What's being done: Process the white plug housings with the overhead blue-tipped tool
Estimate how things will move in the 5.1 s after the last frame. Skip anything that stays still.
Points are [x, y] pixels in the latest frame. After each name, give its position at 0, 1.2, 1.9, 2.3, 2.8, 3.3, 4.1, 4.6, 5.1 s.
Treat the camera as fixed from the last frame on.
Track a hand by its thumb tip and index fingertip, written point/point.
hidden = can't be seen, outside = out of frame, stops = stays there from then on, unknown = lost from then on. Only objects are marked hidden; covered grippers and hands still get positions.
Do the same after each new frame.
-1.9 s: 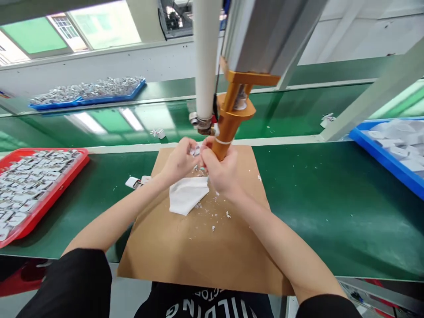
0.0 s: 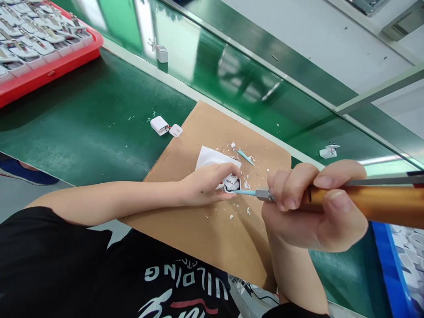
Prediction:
orange overhead tool with blue tip: [371, 202] [376, 207] [380, 208] [379, 206] [377, 207] [378, 207] [395, 188] [369, 166] [366, 167]
white plug housing: [231, 183] [233, 186] [234, 186] [234, 187] [235, 186] [234, 186] [233, 113] [234, 101] [236, 84]
white plug housing: [327, 152] [327, 152] [327, 152] [327, 152] [327, 152] [327, 152] [327, 152] [327, 152] [335, 137]
left hand: [231, 193]/[237, 179] [237, 197]/[240, 182] [228, 190]/[239, 180] [226, 191]/[238, 179] [228, 191]/[239, 179] [226, 191]/[238, 178] [235, 118]/[233, 110] unknown
right hand: [331, 183]/[319, 191] [327, 182]/[326, 198] [324, 186]/[321, 194] [328, 181]/[325, 192] [324, 180]/[325, 191] [326, 180]/[320, 189] [324, 162]/[318, 172] [316, 158]/[308, 165] [313, 158]/[307, 164]

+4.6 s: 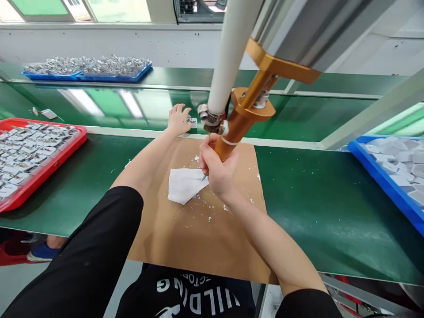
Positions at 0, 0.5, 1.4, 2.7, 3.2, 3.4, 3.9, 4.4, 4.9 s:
orange overhead tool with blue tip: [233, 134] [232, 136] [230, 143] [217, 151] [213, 150] [209, 151] [213, 151] [208, 153] [209, 153]
white plug housing: [177, 127] [169, 118] stops
white plug housing: [193, 123] [182, 131] [184, 177] [186, 182] stops
right hand: [200, 143]/[206, 149] [199, 144]/[206, 149] [198, 147]/[203, 155] [189, 145]/[197, 156] [186, 149]/[196, 156] [182, 148]/[196, 157] [186, 148]/[196, 157] [180, 148]/[202, 155] [181, 147]/[201, 155]

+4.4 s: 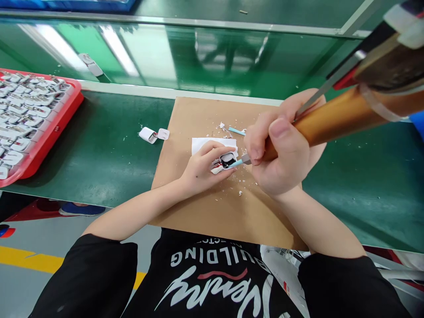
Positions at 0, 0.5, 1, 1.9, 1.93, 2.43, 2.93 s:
orange overhead tool with blue tip: [331, 119] [332, 119] [331, 116] [333, 112] stops
right hand: [272, 108]/[285, 123] [274, 107]/[282, 123] [277, 104]/[277, 122] [286, 96]/[279, 123] [284, 97]/[280, 123] [282, 98]/[284, 126] [296, 92]/[278, 121]

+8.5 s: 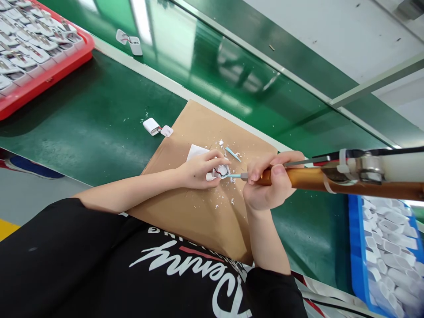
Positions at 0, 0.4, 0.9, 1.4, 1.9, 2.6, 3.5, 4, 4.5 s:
orange overhead tool with blue tip: [311, 178] [313, 177] [312, 179] [312, 178] [312, 177] [315, 171] [304, 166] [298, 172] [308, 181]
white plug housing: [221, 171] [224, 171] [227, 171] [227, 173] [226, 173] [240, 137] [249, 91] stops
white plug housing: [152, 126] [152, 126] [152, 126] [152, 126] [152, 126] [152, 126] [156, 127] [174, 137] [215, 161]
left hand: [217, 176]/[234, 165] [219, 176]/[227, 167] [222, 175]/[232, 165] [220, 174]/[229, 168] [219, 175]/[228, 167] [224, 140]/[219, 136] [159, 131]/[171, 122] [180, 148]/[172, 134] [222, 172]/[218, 160]
right hand: [274, 160]/[274, 166] [278, 159]/[274, 166] [276, 162]/[277, 170] [276, 160]/[275, 166] [277, 159]/[274, 165] [277, 155]/[275, 162] [271, 155]/[264, 165] [264, 160]/[258, 168] [269, 167]/[261, 175]

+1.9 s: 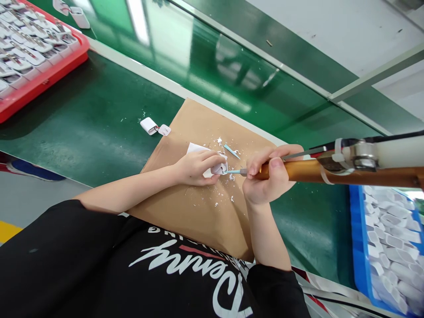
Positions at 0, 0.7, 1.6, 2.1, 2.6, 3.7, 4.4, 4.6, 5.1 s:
orange overhead tool with blue tip: [309, 170] [294, 160] [278, 153] [273, 156] [279, 165] [293, 177] stops
white plug housing: [220, 167] [236, 133] [243, 85] stops
white plug housing: [149, 126] [149, 126] [158, 129] [179, 141] [220, 162] [218, 172] stops
left hand: [218, 172]/[226, 164] [222, 137]/[217, 133] [157, 131]/[168, 121] [178, 146]/[169, 133] [221, 170]/[217, 157] [226, 180]/[223, 167] [228, 180]/[222, 167] [227, 181]/[222, 166] [224, 179]/[222, 169]
right hand: [274, 153]/[271, 159] [274, 149]/[272, 157] [268, 150]/[261, 160] [261, 155]/[255, 163] [265, 162]/[258, 170] [260, 165]/[263, 169] [259, 167]/[264, 171] [260, 165]/[264, 171] [262, 165]/[259, 168]

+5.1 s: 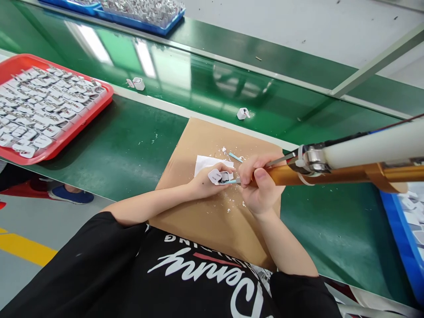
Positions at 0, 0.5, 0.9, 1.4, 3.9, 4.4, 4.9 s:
orange overhead tool with blue tip: [293, 175] [293, 175] [292, 174] [291, 169] [304, 177] stops
white plug housing: [223, 177] [224, 177] [224, 176] [222, 176] [213, 177] stops
left hand: [232, 185]/[228, 176] [229, 184]/[230, 183] [227, 185]/[229, 182] [222, 181]/[229, 176] [200, 180]/[225, 171] [211, 185]/[224, 171] [209, 182]/[225, 172]

